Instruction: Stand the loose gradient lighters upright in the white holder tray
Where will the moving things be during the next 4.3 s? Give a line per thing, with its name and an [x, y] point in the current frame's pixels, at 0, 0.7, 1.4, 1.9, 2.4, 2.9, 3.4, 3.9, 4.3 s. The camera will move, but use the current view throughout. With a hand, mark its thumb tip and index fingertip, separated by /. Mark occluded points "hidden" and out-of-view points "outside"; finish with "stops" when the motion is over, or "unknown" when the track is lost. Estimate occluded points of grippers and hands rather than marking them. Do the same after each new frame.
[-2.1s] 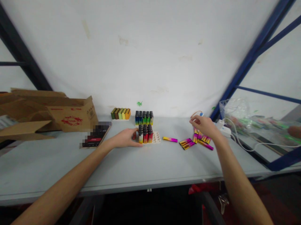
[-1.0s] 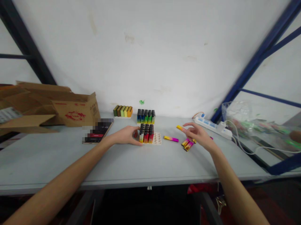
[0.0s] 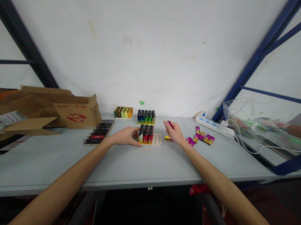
purple-yellow gradient lighter: [171, 125] [165, 123] [156, 131] stops
purple-yellow gradient lighter: [169, 138] [169, 138] [169, 138] [169, 138] [169, 130] [168, 125] [171, 125] [171, 126] [163, 125]
right hand: [164, 121]/[168, 130] [162, 123]/[161, 125] [157, 130]/[157, 129] [168, 131]/[168, 130] [168, 132]/[169, 131] [166, 124]/[168, 127] [165, 122]/[172, 131] [165, 124]/[168, 130] [163, 126]/[162, 126]

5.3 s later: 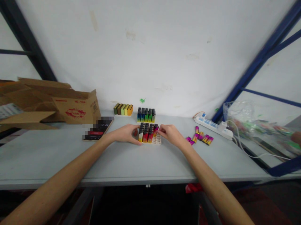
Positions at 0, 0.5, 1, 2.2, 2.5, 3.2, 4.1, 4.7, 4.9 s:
purple-yellow gradient lighter: [188, 139] [188, 139] [180, 134] [169, 121] [167, 117] [156, 133] stops
purple-yellow gradient lighter: [191, 143] [191, 143] [191, 143] [191, 143] [191, 143] [191, 143] [191, 143] [177, 124] [171, 122]
right hand: [156, 132]/[158, 134] [184, 135]/[192, 140] [181, 135]/[182, 131] [164, 119]/[168, 126] [163, 118]/[163, 120] [156, 132]/[160, 133] [170, 126]/[176, 130] [175, 126]/[175, 125] [168, 119]/[166, 121]

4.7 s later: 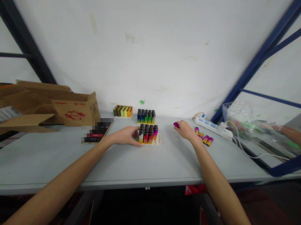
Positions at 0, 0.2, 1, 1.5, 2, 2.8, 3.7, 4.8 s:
purple-yellow gradient lighter: [177, 126] [171, 124] [171, 125] [164, 122] [155, 138] [154, 137] hidden hidden
purple-yellow gradient lighter: [197, 131] [197, 131] [197, 131] [197, 131] [197, 131] [197, 131] hidden [169, 126]
right hand: [175, 127]/[175, 127] [168, 121]/[166, 123] [164, 122]/[169, 130] [163, 122]/[161, 122] [158, 133]/[158, 132] [155, 137]/[158, 137] unknown

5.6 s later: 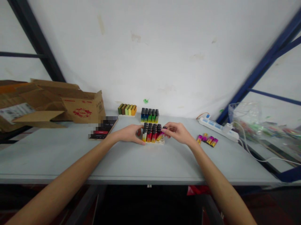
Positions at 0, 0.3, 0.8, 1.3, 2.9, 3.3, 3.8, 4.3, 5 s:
purple-yellow gradient lighter: hidden hidden hidden hidden [176, 135] [174, 133] [168, 118] [175, 122] [168, 121]
bunch of purple-yellow lighters: [208, 140] [208, 140] [208, 140] [208, 140] [180, 132] [182, 132] [186, 132] stops
right hand: [163, 131]/[163, 131] [162, 134]/[165, 134] [160, 137]/[165, 137] [159, 137]/[162, 138] [174, 126]/[174, 126] [173, 134]/[177, 135] [166, 120]/[164, 120] [168, 119]/[173, 128] [165, 122]/[163, 123]

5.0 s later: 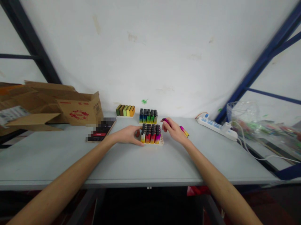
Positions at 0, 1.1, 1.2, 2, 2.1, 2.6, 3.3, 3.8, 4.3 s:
purple-yellow gradient lighter: [167, 122] [163, 130] stops
purple-yellow gradient lighter: [179, 134] [179, 134] [179, 134] [179, 134] [179, 134] [174, 131] [174, 122] [176, 121] [178, 121]
right hand: [164, 122]/[162, 124] [163, 127]/[163, 127] [163, 127]/[162, 127] [171, 125]/[167, 124] [177, 122]/[174, 124] [173, 132]/[175, 132] [171, 119]/[170, 120] [170, 117]/[172, 125] [172, 119]/[175, 127]

